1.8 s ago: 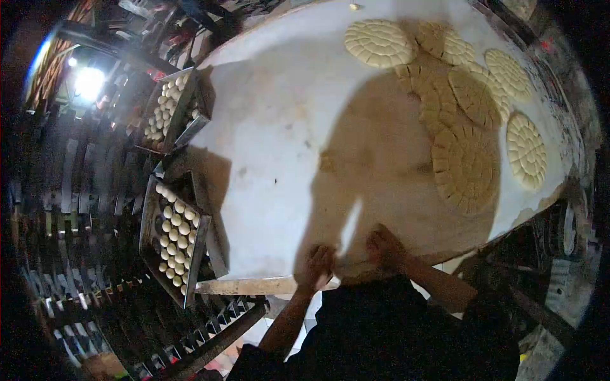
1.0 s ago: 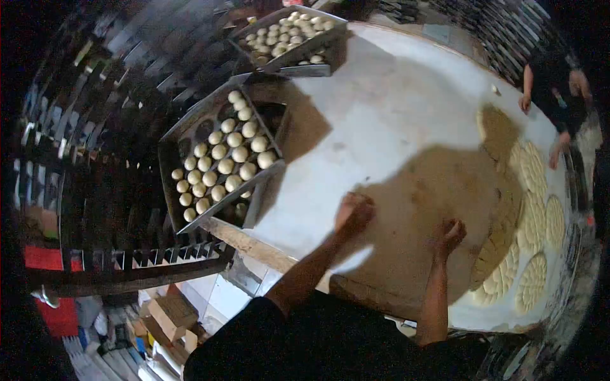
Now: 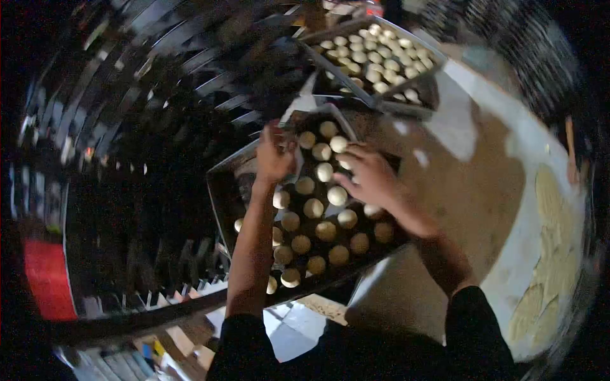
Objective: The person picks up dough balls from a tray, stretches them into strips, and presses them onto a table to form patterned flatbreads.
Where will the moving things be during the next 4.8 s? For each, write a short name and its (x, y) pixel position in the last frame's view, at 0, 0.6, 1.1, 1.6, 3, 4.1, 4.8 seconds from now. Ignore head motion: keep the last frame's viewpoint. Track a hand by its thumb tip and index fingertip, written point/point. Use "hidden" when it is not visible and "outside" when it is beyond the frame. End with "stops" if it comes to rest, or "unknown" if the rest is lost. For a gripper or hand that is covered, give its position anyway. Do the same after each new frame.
dough ball: hidden hidden hidden (466, 303) (454, 272) hidden hidden
left hand: (298, 142)/(287, 124) (531, 254)/(528, 242) (538, 240)/(532, 232) (475, 307)/(472, 298) (463, 281)/(464, 275) (303, 180)/(299, 155) (423, 178)/(433, 154)
right hand: (346, 174)/(349, 160) (495, 322)/(496, 321) (506, 323)/(506, 325) (484, 318)/(482, 317) (496, 299)/(499, 295) (468, 256)/(467, 249) (482, 264)/(483, 264)

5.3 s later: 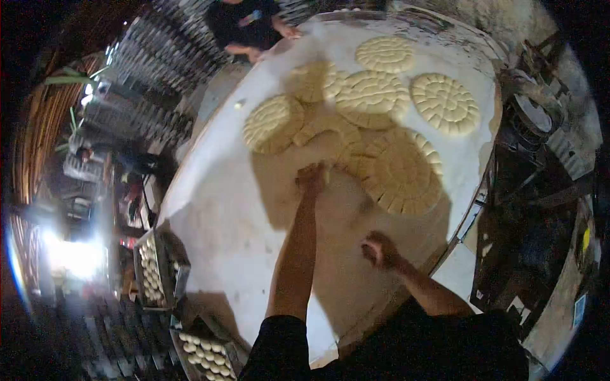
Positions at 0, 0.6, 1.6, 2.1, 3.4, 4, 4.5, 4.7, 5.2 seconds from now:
dough ball: hidden (323, 263) hidden hidden outside hidden hidden hidden hidden
dough ball: hidden hidden hidden hidden hidden hidden hidden (348, 166) (317, 285)
left hand: (324, 167)/(313, 163) (323, 262)/(314, 258) (306, 338)/(300, 335) (312, 322)/(308, 318) outside/(202, 380) (187, 363)/(173, 361) (347, 188)/(321, 166) (357, 174)/(338, 155) (324, 292)/(321, 284)
right hand: (363, 255)/(362, 246) (359, 240)/(360, 239) (381, 261)/(380, 249) (358, 270)/(353, 261) (212, 360)/(210, 352) (219, 324)/(223, 319) (377, 241)/(380, 239) (375, 237)/(376, 234) (349, 265)/(350, 256)

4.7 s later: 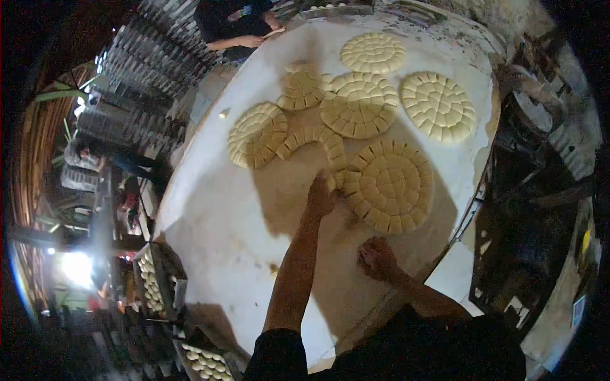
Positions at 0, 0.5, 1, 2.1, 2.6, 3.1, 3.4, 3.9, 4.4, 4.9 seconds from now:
dough ball: (333, 181) (304, 302) hidden hidden hidden outside outside hidden hidden hidden
dough ball: hidden hidden (342, 314) hidden hidden (209, 366) outside hidden hidden hidden
dough ball: hidden hidden hidden hidden hidden hidden hidden hidden (348, 180) (308, 284)
left hand: (342, 189)/(322, 169) (312, 309)/(309, 300) (303, 355)/(295, 352) (314, 319)/(310, 316) (310, 331)/(303, 323) outside outside (180, 327)/(167, 319) (353, 163)/(336, 161) (298, 285)/(306, 272)
right hand: (360, 256)/(361, 253) (336, 281)/(338, 272) (339, 313)/(340, 304) (332, 295)/(327, 286) (318, 281)/(320, 271) (207, 367)/(204, 360) outside/(195, 380) (287, 307)/(289, 304) (355, 266)/(359, 265) (335, 277)/(336, 268)

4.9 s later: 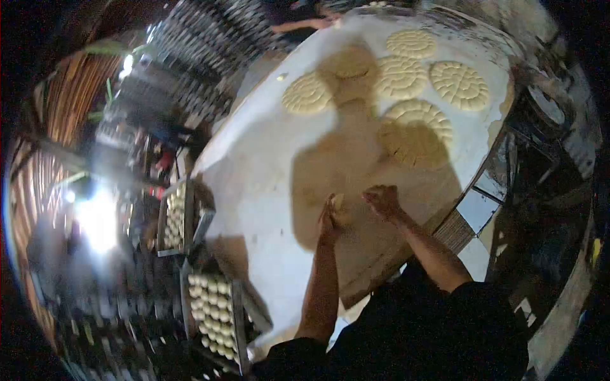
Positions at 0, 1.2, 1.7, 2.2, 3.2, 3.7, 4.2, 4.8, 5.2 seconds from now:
dough ball: (339, 207) hidden hidden hidden hidden hidden hidden (292, 290) hidden
dough ball: hidden (401, 214) hidden hidden (319, 244) (360, 206) hidden hidden hidden
small dough scrap: (308, 199) (308, 199) (308, 199) (324, 194) hidden hidden (305, 234) (305, 234) hidden
left hand: (330, 202)/(338, 197) (332, 282)/(326, 277) (325, 273)/(321, 271) (329, 269)/(328, 264) (322, 249)/(322, 243) (323, 232)/(310, 230) (334, 294)/(327, 286) (293, 291)/(295, 286) (293, 261)/(284, 256)
right hand: (365, 200)/(367, 194) (404, 216)/(398, 206) (378, 200)/(375, 190) (327, 201)/(327, 193) (317, 246)/(325, 242) (357, 207)/(371, 204) (319, 293)/(320, 286) (325, 243)/(335, 242) (339, 215)/(342, 207)

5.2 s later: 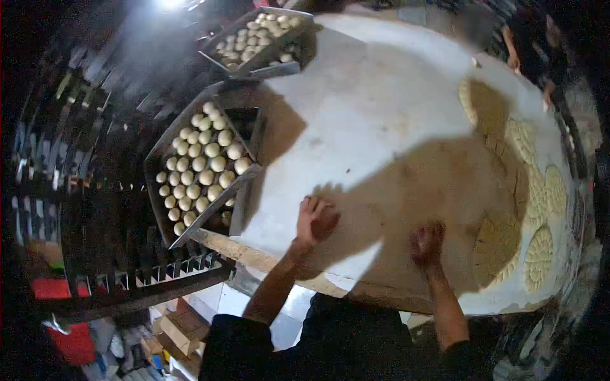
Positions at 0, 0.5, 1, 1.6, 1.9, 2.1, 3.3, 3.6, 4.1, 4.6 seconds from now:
dough ball: hidden hidden hidden (312, 178) (136, 155) (150, 159) hidden hidden hidden hidden
empty metal baking tray: hidden hidden hidden hidden hidden hidden (83, 211) (129, 168) (190, 160) (199, 157)
left hand: (337, 215)/(334, 200) (337, 202)/(335, 192) (318, 202)/(314, 199) (151, 174)/(149, 166) (157, 166)/(158, 167) (158, 168)/(159, 170) (66, 246)/(66, 242) (96, 242)/(109, 239) (168, 233)/(176, 237) (189, 228)/(189, 223)
right hand: (413, 231)/(421, 228) (421, 208)/(426, 204) (428, 191)/(435, 193) (314, 169)/(318, 168) (139, 160)/(136, 149) (157, 168)/(156, 157) (429, 193)/(429, 197) (425, 191)/(426, 193) (422, 216)/(422, 219) (459, 280)/(456, 282)

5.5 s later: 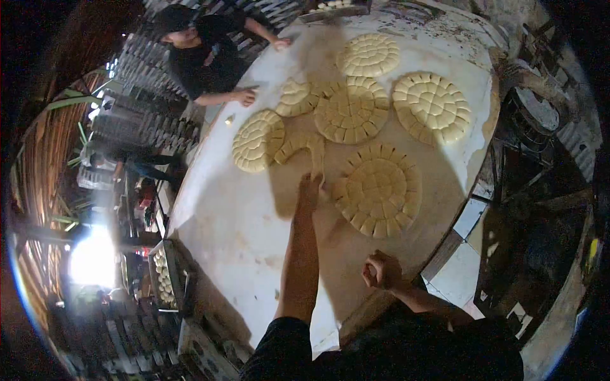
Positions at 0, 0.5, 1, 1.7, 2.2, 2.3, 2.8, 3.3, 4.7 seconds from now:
dough piece: (317, 178) (302, 317) (290, 341) (282, 321) (275, 302) (273, 298) hidden hidden hidden
small dough scrap: hidden (277, 297) (277, 297) (277, 297) (273, 299) (277, 293) (314, 283) hidden hidden
left hand: (325, 174)/(318, 176) (299, 319)/(304, 312) (295, 338)/(295, 335) (278, 320)/(270, 316) (276, 301)/(267, 299) (276, 295)/(274, 293) (311, 297)/(310, 295) (309, 334)/(302, 329) (297, 317)/(292, 313)
right hand: (366, 269)/(371, 266) (309, 327)/(309, 312) (359, 300)/(359, 294) (327, 258)/(325, 250) (317, 285)/(315, 277) (307, 284)/(312, 279) (307, 290)/(313, 283) (361, 291)/(361, 286) (289, 299)/(296, 290)

